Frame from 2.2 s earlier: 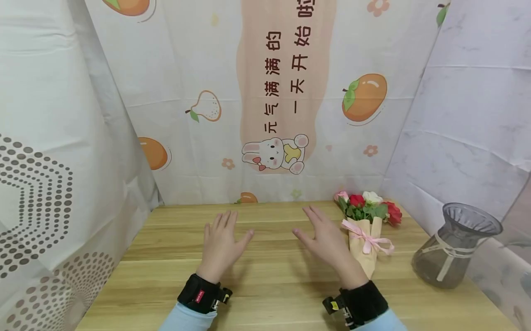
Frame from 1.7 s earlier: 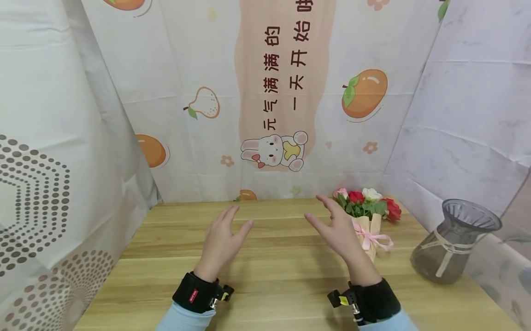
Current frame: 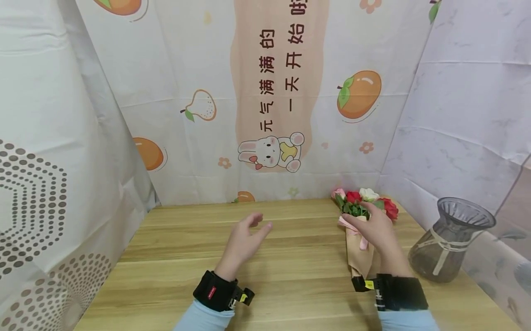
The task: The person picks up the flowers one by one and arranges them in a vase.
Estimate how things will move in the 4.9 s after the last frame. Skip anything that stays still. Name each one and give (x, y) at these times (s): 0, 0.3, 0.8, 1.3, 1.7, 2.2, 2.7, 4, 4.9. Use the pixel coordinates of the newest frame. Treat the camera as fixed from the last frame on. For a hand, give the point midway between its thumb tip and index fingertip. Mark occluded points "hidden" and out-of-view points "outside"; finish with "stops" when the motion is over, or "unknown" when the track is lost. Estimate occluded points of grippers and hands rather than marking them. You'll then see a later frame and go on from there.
rose bouquet wrapped in brown paper: (360, 230) (360, 230) (360, 230) (360, 230) (363, 231) (362, 230) (362, 231) (344, 238) (318, 240)
pink ribbon: (352, 228) (352, 228) (352, 228) (352, 228) (357, 230) (359, 231) (359, 231) (340, 237) (316, 240)
left hand: (273, 220) (277, 222) (286, 225) (294, 230) (300, 234) (307, 237) (307, 237) (290, 237) (273, 238)
right hand: (359, 210) (365, 214) (372, 221) (371, 227) (370, 234) (369, 236) (370, 236) (353, 241) (327, 243)

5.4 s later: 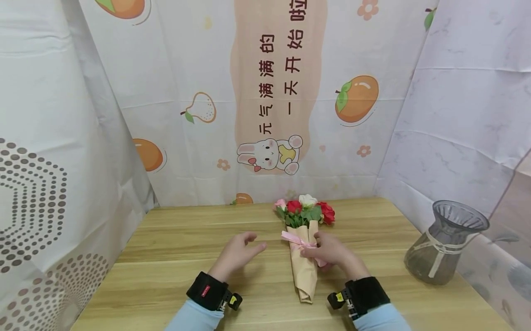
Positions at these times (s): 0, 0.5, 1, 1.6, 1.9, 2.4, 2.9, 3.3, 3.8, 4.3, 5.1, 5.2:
rose bouquet wrapped in brown paper: (304, 243) (291, 243) (278, 244) (269, 246) stops
pink ribbon: (302, 244) (290, 244) (277, 247) (268, 250) stops
left hand: (266, 243) (260, 244) (252, 245) (248, 246) (248, 245) (244, 240) (244, 236) (253, 235) (257, 234) (259, 237) stops
right hand: (313, 246) (300, 246) (287, 249) (276, 251) (279, 247) (299, 230) (311, 221) (305, 223) (290, 234) (282, 252) (275, 260) (275, 260)

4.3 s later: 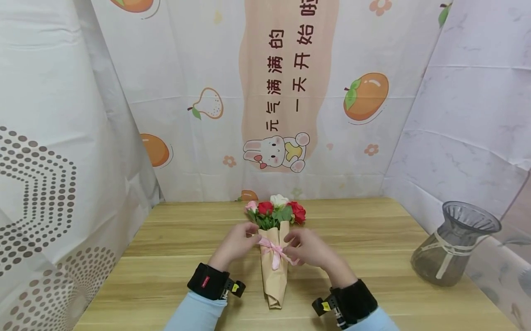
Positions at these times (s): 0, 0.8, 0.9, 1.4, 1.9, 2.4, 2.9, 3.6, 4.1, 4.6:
left hand: (264, 235) (263, 237) (262, 237) (263, 238) (265, 245) (266, 247) (264, 248) (266, 248) (270, 244) (268, 243)
right hand: (288, 250) (281, 258) (280, 258) (281, 261) (281, 264) (287, 257) (284, 252) (288, 250) (288, 246) (289, 243)

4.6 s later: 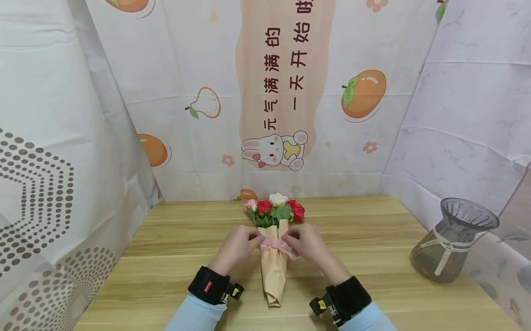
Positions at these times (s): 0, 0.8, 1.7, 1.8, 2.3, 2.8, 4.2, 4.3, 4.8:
left hand: (267, 242) (263, 241) (253, 242) (253, 241) (251, 243) (251, 243) (246, 243) stops
right hand: (288, 242) (292, 240) (297, 241) (297, 241) (298, 242) (299, 242) (304, 242) stops

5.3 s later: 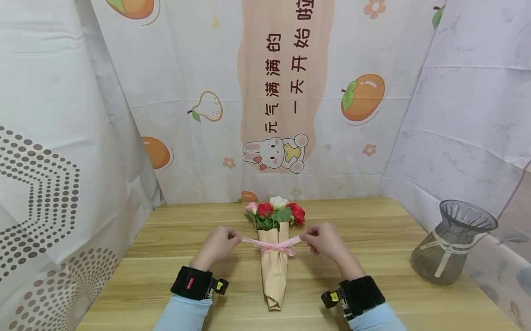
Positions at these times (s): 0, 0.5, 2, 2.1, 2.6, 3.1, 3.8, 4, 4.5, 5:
left hand: (244, 243) (242, 242) (236, 239) (236, 239) (234, 238) (231, 237) (225, 234) (223, 233) (218, 232) (210, 231)
right hand: (308, 241) (310, 240) (317, 236) (318, 236) (320, 235) (323, 235) (328, 232) (329, 232) (333, 230) (338, 229)

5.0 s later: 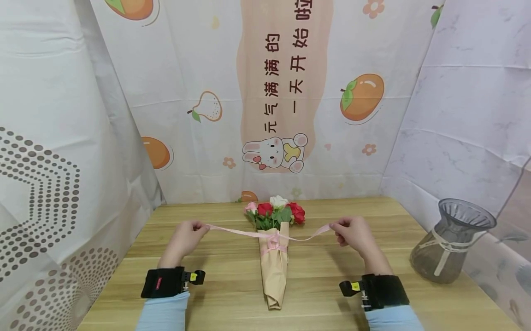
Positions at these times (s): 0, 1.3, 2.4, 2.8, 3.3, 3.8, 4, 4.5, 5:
pink ribbon: (274, 238) (274, 247) (274, 247) (274, 247) (274, 247) (273, 246) (274, 247) (274, 250) (275, 253)
left hand: (210, 230) (189, 243) (216, 224) (233, 230) (252, 241) (266, 254) (269, 254) (274, 256) (274, 259)
right hand: (338, 229) (359, 245) (330, 225) (310, 236) (294, 245) (288, 249) (286, 251) (284, 255) (285, 256)

